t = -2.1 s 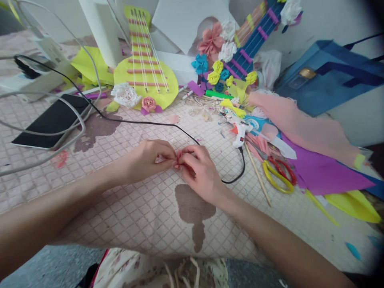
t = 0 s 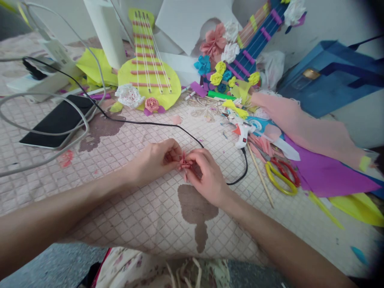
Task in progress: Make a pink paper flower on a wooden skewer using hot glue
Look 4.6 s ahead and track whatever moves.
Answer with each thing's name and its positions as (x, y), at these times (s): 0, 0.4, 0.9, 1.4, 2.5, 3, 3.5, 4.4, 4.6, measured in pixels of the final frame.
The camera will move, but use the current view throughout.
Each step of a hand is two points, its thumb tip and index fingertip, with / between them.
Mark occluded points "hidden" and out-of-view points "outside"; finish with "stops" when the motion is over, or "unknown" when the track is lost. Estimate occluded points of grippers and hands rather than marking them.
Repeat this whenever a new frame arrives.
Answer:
small pink paper flower: (183, 162) (182, 162) (184, 160) (185, 161) (186, 161) (183, 156) (180, 154) stops
left hand: (180, 163)/(180, 158) (177, 164)/(181, 157) (178, 165)/(185, 151) (179, 164)/(185, 151) (181, 160)/(188, 146) (174, 153)/(182, 141) (165, 141)/(165, 138) (162, 144)/(171, 139) (176, 152)/(172, 142)
right hand: (190, 169)/(185, 164) (188, 170)/(185, 163) (187, 168)/(185, 158) (188, 166)/(186, 159) (201, 157)/(198, 160) (238, 137)/(236, 142) (217, 148)/(217, 150) (197, 156)/(190, 159) (197, 158)/(193, 162)

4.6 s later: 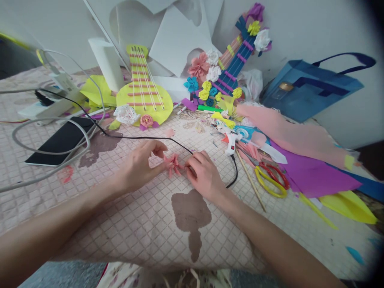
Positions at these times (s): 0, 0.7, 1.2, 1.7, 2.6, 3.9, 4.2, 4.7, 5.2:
wooden skewer: (251, 181) (251, 181) (251, 181) (251, 181) (257, 174) (193, 177) stops
left hand: (168, 163)/(164, 154) (162, 168)/(165, 160) (166, 166)/(164, 160) (165, 161)/(166, 162) (164, 161)/(165, 164) (168, 174)/(169, 172) (167, 171)/(165, 173) (165, 184)/(162, 188) (160, 167)/(159, 170)
right hand: (189, 167)/(186, 171) (188, 169)/(185, 173) (187, 170)/(185, 175) (242, 160)/(244, 163) (252, 159)/(257, 163) (186, 177)/(181, 176) (185, 174)/(183, 174) (174, 168)/(175, 165) (178, 167)/(174, 167)

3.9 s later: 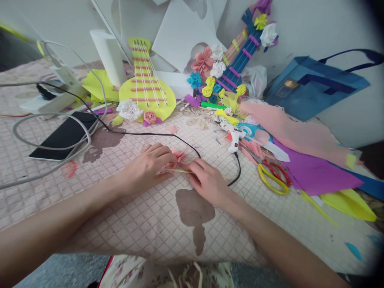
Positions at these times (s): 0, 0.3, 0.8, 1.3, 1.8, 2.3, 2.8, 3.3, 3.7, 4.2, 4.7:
left hand: (172, 170)/(173, 168) (172, 167)/(170, 169) (170, 180)/(167, 184) (164, 163)/(163, 166) (166, 163)/(162, 168) (166, 164)/(163, 168) (166, 164)/(162, 169) (164, 159)/(162, 161) (162, 157)/(161, 160) stops
right hand: (190, 174)/(185, 173) (190, 170)/(187, 170) (178, 164)/(179, 161) (182, 163)/(178, 163) (207, 144)/(207, 149) (259, 123)/(253, 129) (198, 156)/(197, 157) (205, 152)/(200, 147) (213, 146)/(212, 149) (219, 147)/(218, 137) (216, 149)/(215, 145)

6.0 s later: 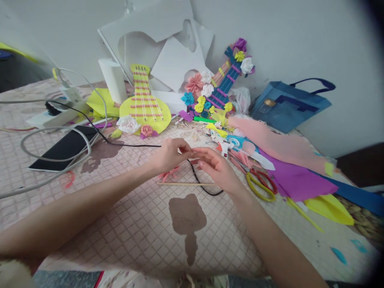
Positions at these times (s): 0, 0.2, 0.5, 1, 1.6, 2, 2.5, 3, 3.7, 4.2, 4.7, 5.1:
left hand: (192, 153)/(190, 155) (184, 144)/(180, 151) (186, 150)/(186, 158) (190, 155)/(196, 162) (178, 144)/(193, 150) (177, 145)/(177, 151) (180, 148)/(174, 155) (189, 158)/(197, 157) (152, 157)/(154, 155) (157, 157)/(158, 151) (172, 159)/(174, 153) (199, 155)/(192, 160)
right hand: (199, 163)/(194, 150) (210, 152)/(207, 145) (206, 153)/(203, 151) (203, 155)/(198, 158) (204, 158)/(197, 157) (217, 148)/(219, 157) (203, 155)/(204, 162) (197, 158)/(201, 169) (198, 161)/(194, 161) (207, 159)/(203, 149) (205, 158)/(200, 149) (226, 145)/(223, 136)

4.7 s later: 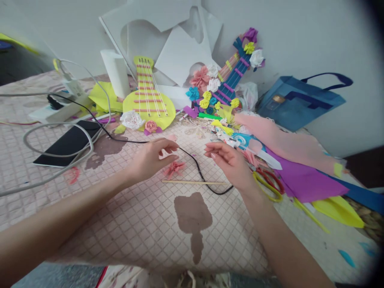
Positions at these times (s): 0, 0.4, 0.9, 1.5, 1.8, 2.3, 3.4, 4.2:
left hand: (178, 156)/(179, 150) (205, 153)/(198, 157) (168, 158)/(166, 156) (165, 169)/(164, 167) (165, 170)/(164, 168) (162, 171)/(167, 171) (169, 179)/(177, 176) (169, 177)/(175, 175)
right hand: (212, 155)/(207, 147) (237, 143)/(233, 133) (187, 183)/(185, 184) (188, 179)/(186, 181) stops

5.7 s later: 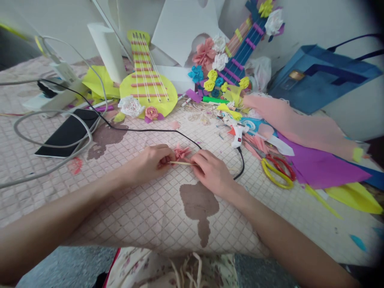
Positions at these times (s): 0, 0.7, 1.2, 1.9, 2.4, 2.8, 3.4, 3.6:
left hand: (170, 164)/(172, 165) (174, 163)/(170, 165) (175, 162)/(172, 163) (173, 161)/(169, 164) (173, 162)/(169, 164) (175, 161)/(176, 161) stops
right hand: (194, 165)/(191, 166) (179, 166)/(179, 164) (180, 165)/(179, 167) (179, 166)/(178, 167) (179, 165)/(177, 168) (183, 164)/(180, 166) stops

